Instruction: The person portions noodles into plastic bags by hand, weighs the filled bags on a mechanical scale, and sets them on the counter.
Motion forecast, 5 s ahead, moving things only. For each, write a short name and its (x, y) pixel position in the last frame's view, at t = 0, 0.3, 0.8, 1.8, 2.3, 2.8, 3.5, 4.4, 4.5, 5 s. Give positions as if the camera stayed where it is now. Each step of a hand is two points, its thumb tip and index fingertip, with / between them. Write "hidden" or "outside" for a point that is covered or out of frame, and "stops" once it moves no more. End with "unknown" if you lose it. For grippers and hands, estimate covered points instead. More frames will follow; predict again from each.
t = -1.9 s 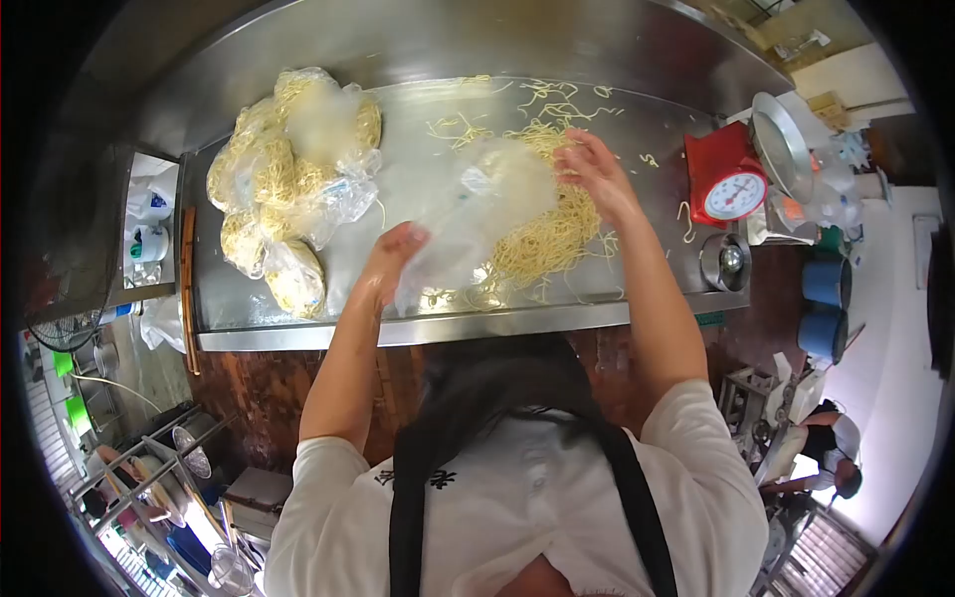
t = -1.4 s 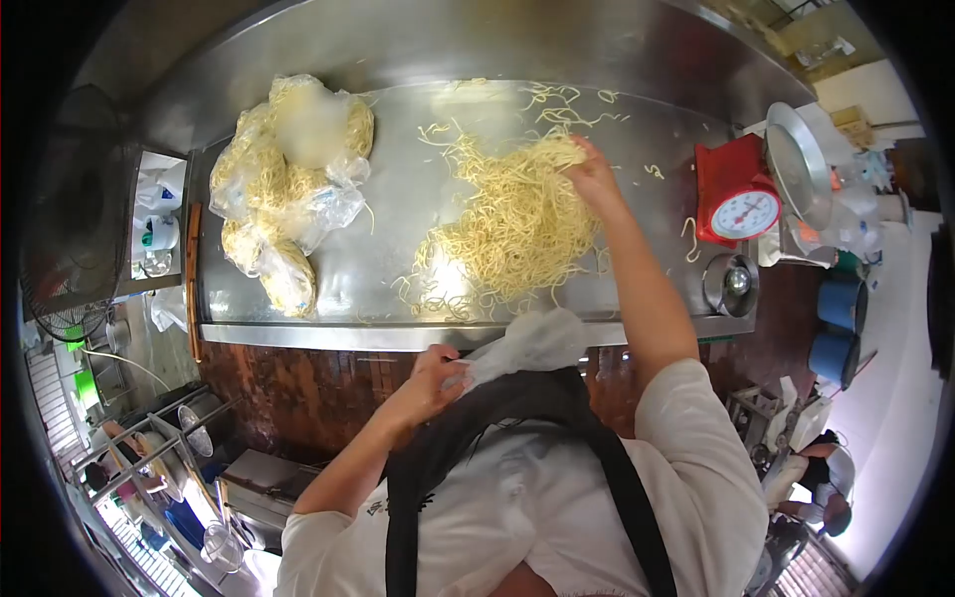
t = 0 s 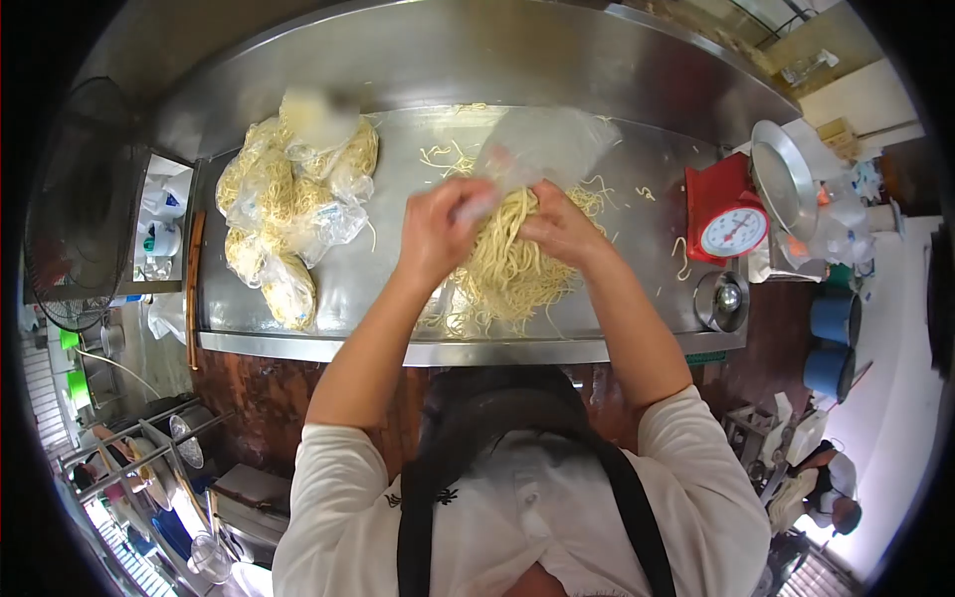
clear plastic bag: (540, 146) (435, 210) (440, 208) (462, 214) (466, 236) (451, 246) (634, 199) (838, 227) stops
handful of yellow noodles: (510, 246) (438, 210) (440, 205) (462, 217) (463, 236) (450, 247) (613, 225) (828, 241) stops
left hand: (478, 197)/(485, 187) (439, 253)/(434, 246) (439, 247)/(439, 245) (430, 190)/(444, 193) (476, 229)/(471, 220) (414, 254)/(417, 252) (586, 141)/(583, 148) (844, 195)/(826, 167) (843, 190)/(825, 159) (845, 179)/(834, 171)
right hand: (506, 224)/(495, 169) (455, 224)/(447, 195) (462, 254)/(453, 228) (482, 244)/(492, 226) (549, 130)/(527, 146) (516, 237)/(523, 211) (730, 182)/(725, 157) (780, 340)/(782, 323) (777, 343)/(778, 327) (771, 351)/(770, 338)

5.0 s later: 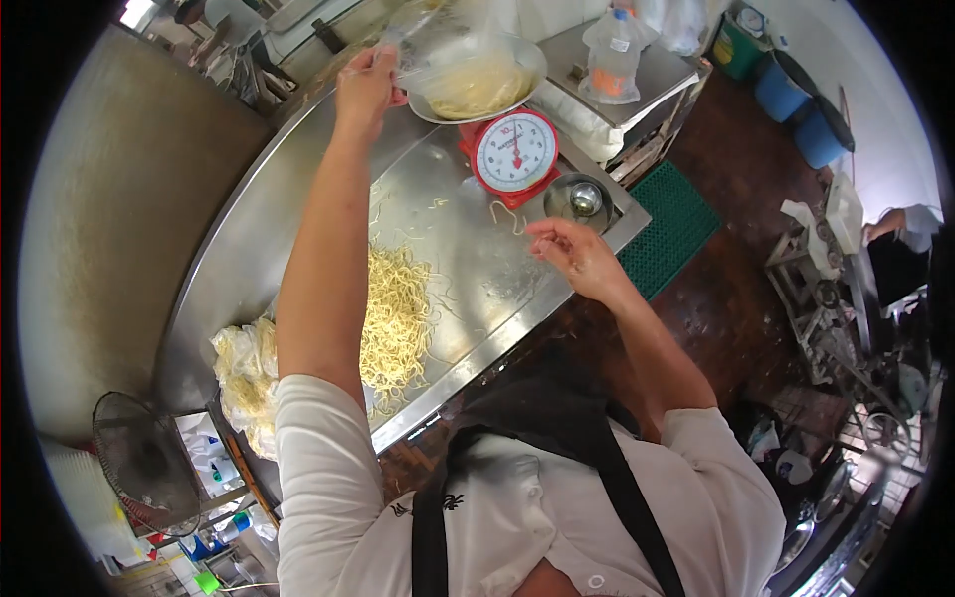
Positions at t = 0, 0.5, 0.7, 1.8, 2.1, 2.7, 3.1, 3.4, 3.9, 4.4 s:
clear plastic bag: (467, 67) (414, 221) (441, 338) (425, 344) (401, 356) (407, 341) (431, 336) (426, 336) (418, 93) (461, 73)
handful of yellow noodles: (475, 90) (397, 231) (438, 339) (417, 345) (395, 351) (399, 346) (420, 344) (413, 343) (407, 116) (461, 99)
left hand: (394, 48)/(399, 52) (317, 225)/(345, 221) (386, 318)/(400, 319) (394, 349)/(394, 360) (375, 351)/(384, 355) (375, 347)/(384, 341) (409, 356)/(412, 358) (400, 331)/(415, 338) outside (387, 52)/(383, 63)
right hand: (542, 240)/(533, 229) (405, 214)/(393, 199) (437, 329)/(434, 321) (247, 290)/(244, 269) (407, 349)/(401, 343) (290, 328)/(281, 313) (112, 264)/(125, 266) (386, 321)/(379, 277) (529, 295)/(518, 272) (541, 293)/(529, 275)

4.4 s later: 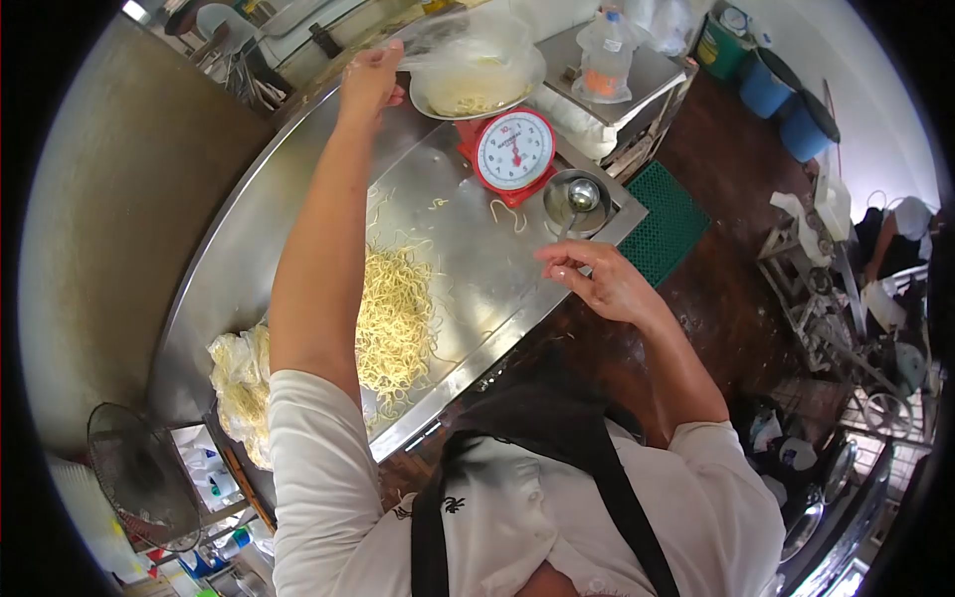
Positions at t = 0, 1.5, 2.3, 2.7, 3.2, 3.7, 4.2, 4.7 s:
clear plastic bag: (470, 67) (404, 125) (399, 360) (395, 367) (387, 360) (389, 365) (378, 367) (386, 317)
handful of yellow noodles: (470, 93) (404, 140) (434, 347) (434, 351) (421, 348) (416, 342) (414, 344) (415, 312)
left hand: (400, 45)/(393, 57) (353, 76)/(383, 73) (390, 363)/(399, 354) (393, 360)/(400, 352) (403, 341)/(407, 339) (430, 359)/(435, 358) (428, 360)/(429, 356) unknown
right hand: (557, 272)/(545, 256) (433, 90)/(406, 70) (449, 344)/(450, 336) (454, 339)/(443, 335) (179, 278)/(161, 240) (294, 270)/(275, 234) (370, 324)/(381, 329) unknown

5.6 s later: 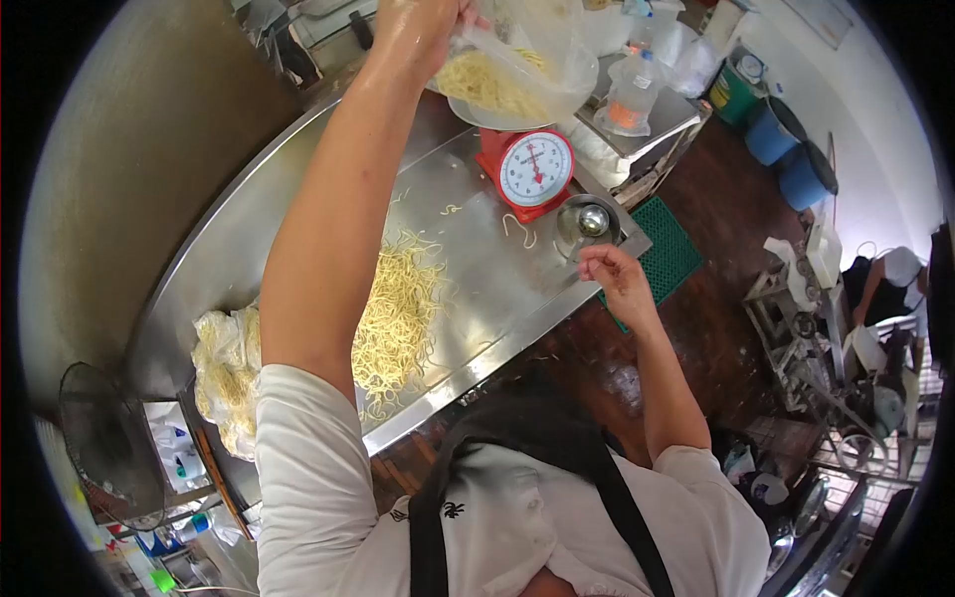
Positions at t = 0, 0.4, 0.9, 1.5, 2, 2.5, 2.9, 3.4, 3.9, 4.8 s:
clear plastic bag: (510, 63) (512, 82) (514, 82) (405, 106) (217, 332) (238, 347) (222, 346) stops
clear plastic bag: hidden hidden hidden hidden hidden hidden (640, 80) (636, 73) (639, 65) (457, 300)
handful of yellow noodles: (495, 82) (513, 96) (514, 98) (405, 121) hidden hidden hidden hidden hidden hidden
left hand: outside (486, 64)/(459, 66) (492, 58)/(458, 51) (267, 86)/(282, 84) (182, 323)/(174, 312) (230, 344)/(227, 340) (349, 327)/(343, 318) (382, 309)/(378, 305) (412, 303)/(408, 300) (386, 278)/(435, 293)
right hand: (593, 260)/(584, 255) (591, 268)/(581, 260) (586, 287)/(577, 277) (524, 302)/(518, 296) (405, 344)/(405, 339) (481, 319)/(478, 308) (666, 90)/(678, 74) (668, 52)/(668, 56) (666, 48)/(667, 49) (460, 346)/(455, 338)

